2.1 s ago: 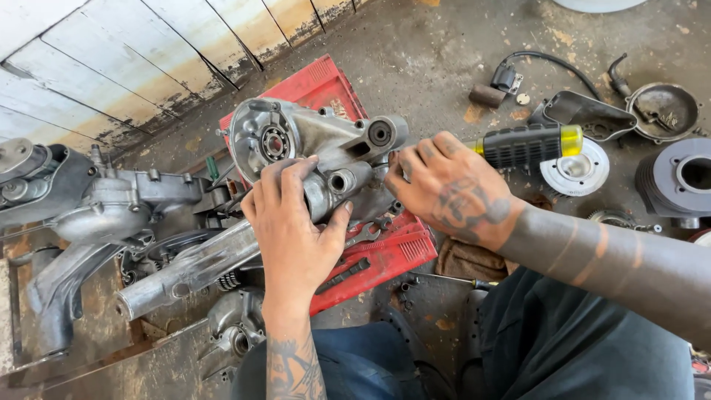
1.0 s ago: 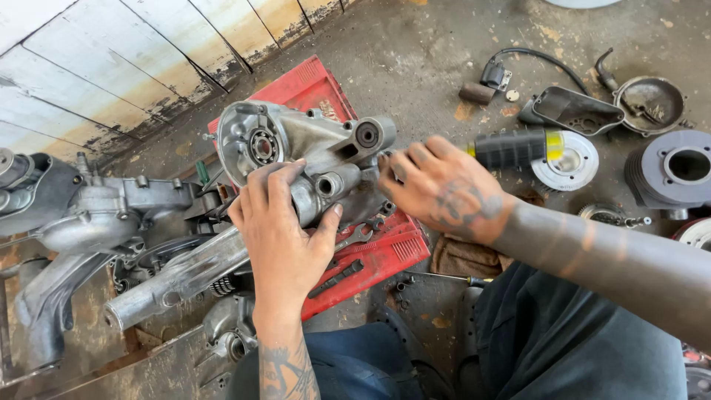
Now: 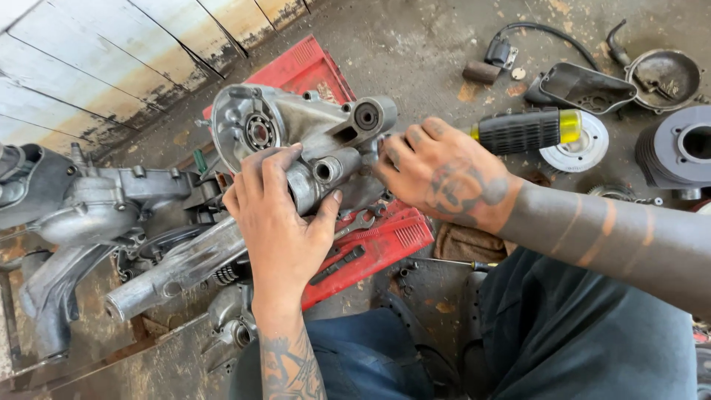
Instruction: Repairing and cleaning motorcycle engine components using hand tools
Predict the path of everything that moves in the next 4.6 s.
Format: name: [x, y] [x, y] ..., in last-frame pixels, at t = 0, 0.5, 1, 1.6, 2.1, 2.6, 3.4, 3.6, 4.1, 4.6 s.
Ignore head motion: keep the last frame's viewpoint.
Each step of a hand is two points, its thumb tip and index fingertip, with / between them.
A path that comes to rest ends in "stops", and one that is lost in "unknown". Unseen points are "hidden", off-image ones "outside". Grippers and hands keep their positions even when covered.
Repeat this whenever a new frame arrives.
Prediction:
large screwdriver with black and yellow handle: [490, 136] [489, 128] [495, 143] [490, 163] [498, 154] [487, 135] [488, 122] [496, 127] [495, 114] [499, 113]

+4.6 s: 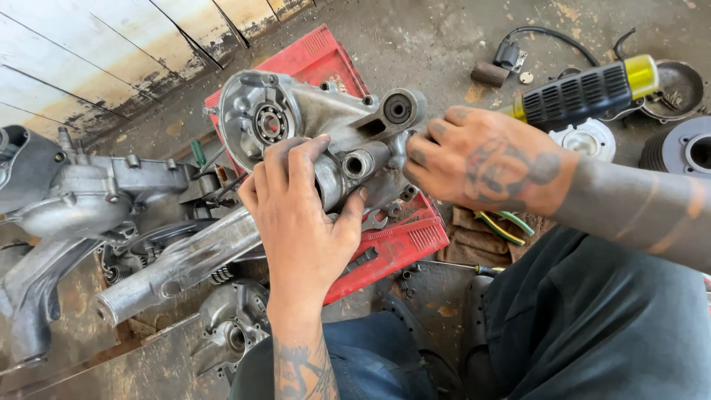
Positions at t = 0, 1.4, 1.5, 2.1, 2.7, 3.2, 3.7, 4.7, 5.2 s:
large screwdriver with black and yellow handle: [535, 108] [537, 152] [533, 150] [527, 162] [530, 171] [479, 141] [525, 198] [531, 191] [532, 181]
silver engine crankcase with long tubular arm: [312, 156] [314, 155] [314, 155] [312, 156] [314, 151] [327, 146] [335, 140] [329, 144] [328, 150]
left hand: [359, 197]/[327, 141] [363, 195]/[329, 140] [362, 196]/[330, 141] [360, 199]/[330, 143] [365, 194]/[331, 139] [369, 190]/[327, 134] [376, 186]/[325, 132] [368, 193]/[327, 134] [369, 196]/[330, 138]
right hand: [432, 159]/[433, 159] [427, 169]/[429, 166] [419, 170]/[423, 164] [415, 161]/[423, 163] [419, 173]/[416, 159] [481, 149]/[469, 134] [439, 170]/[432, 144] [431, 166]/[420, 144] [428, 164]/[423, 149]

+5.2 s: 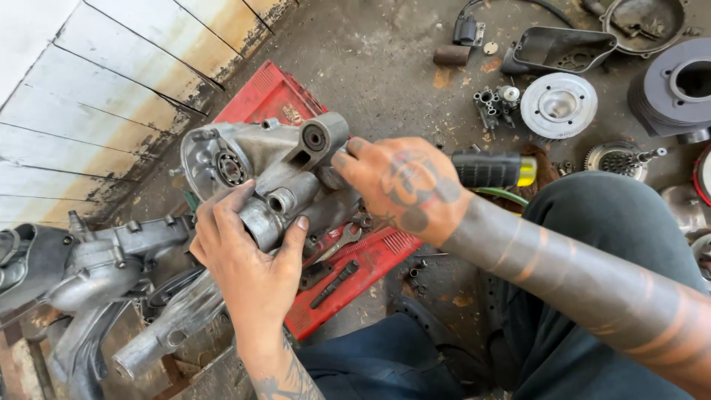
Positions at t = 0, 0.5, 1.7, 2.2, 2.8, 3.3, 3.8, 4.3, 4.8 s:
large screwdriver with black and yellow handle: [462, 170] [459, 168] [453, 169] [453, 179] [452, 180] [482, 178] [458, 183] [467, 172] [467, 177]
right hand: [360, 178]/[350, 166] [349, 184]/[343, 173] [347, 184]/[340, 176] [347, 182]/[341, 174] [347, 183]/[346, 172] [384, 169]/[379, 159] [366, 171]/[360, 160] [366, 173]/[367, 169] [366, 169]/[367, 164]

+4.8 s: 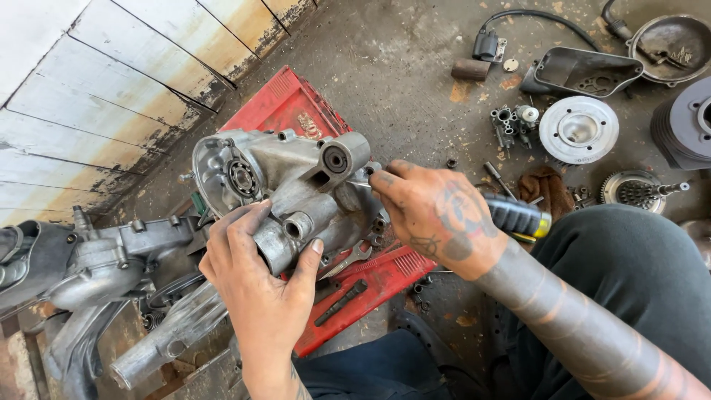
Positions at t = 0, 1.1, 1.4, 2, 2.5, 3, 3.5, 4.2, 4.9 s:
large screwdriver with black and yellow handle: [491, 211] [489, 226] [490, 227] [485, 218] [481, 214] [471, 193] [471, 199] [484, 193] [470, 206]
right hand: [384, 195]/[386, 190] [386, 208]/[378, 195] [380, 211]/[369, 195] [382, 216]/[369, 198] [379, 216]/[368, 198] [363, 202]/[366, 198] [360, 204]/[358, 198] [369, 195]/[371, 195] [358, 206]/[360, 202]

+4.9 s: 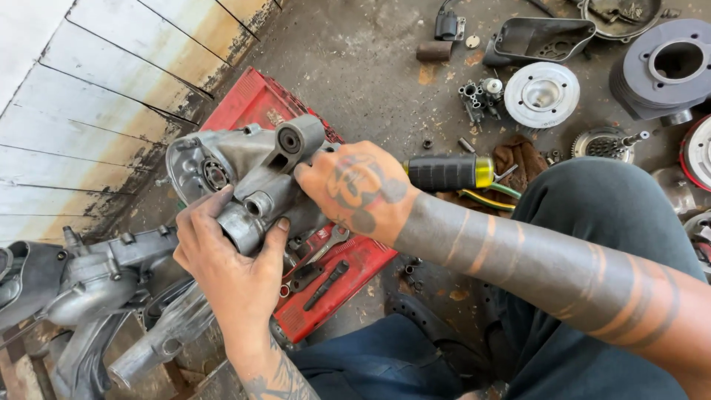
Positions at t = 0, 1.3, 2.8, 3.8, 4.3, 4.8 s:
large screwdriver with black and yellow handle: [419, 172] [417, 176] [421, 176] [424, 187] [425, 198] [431, 199]

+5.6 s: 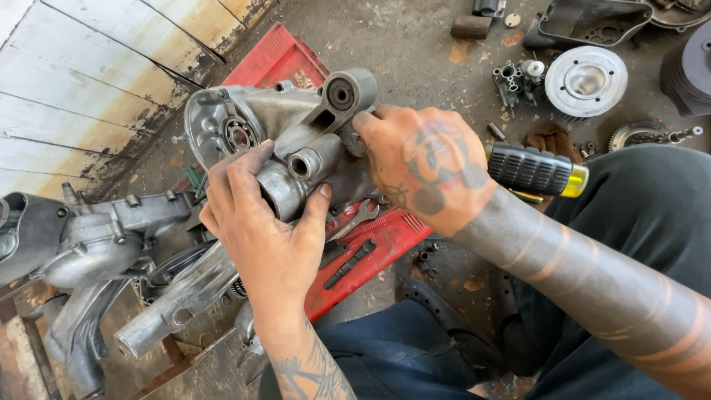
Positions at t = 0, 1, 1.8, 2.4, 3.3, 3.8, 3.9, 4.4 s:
large screwdriver with black and yellow handle: [498, 164] [511, 144] [506, 128] [503, 96] [496, 101] [497, 104] [504, 100] [520, 152]
right hand: [375, 144]/[373, 135] [393, 165]/[387, 158] [390, 168]/[371, 153] [391, 163]/[376, 153] [384, 167]/[376, 159] [406, 149]/[388, 141] [413, 149]/[386, 140] [410, 178]/[389, 159]

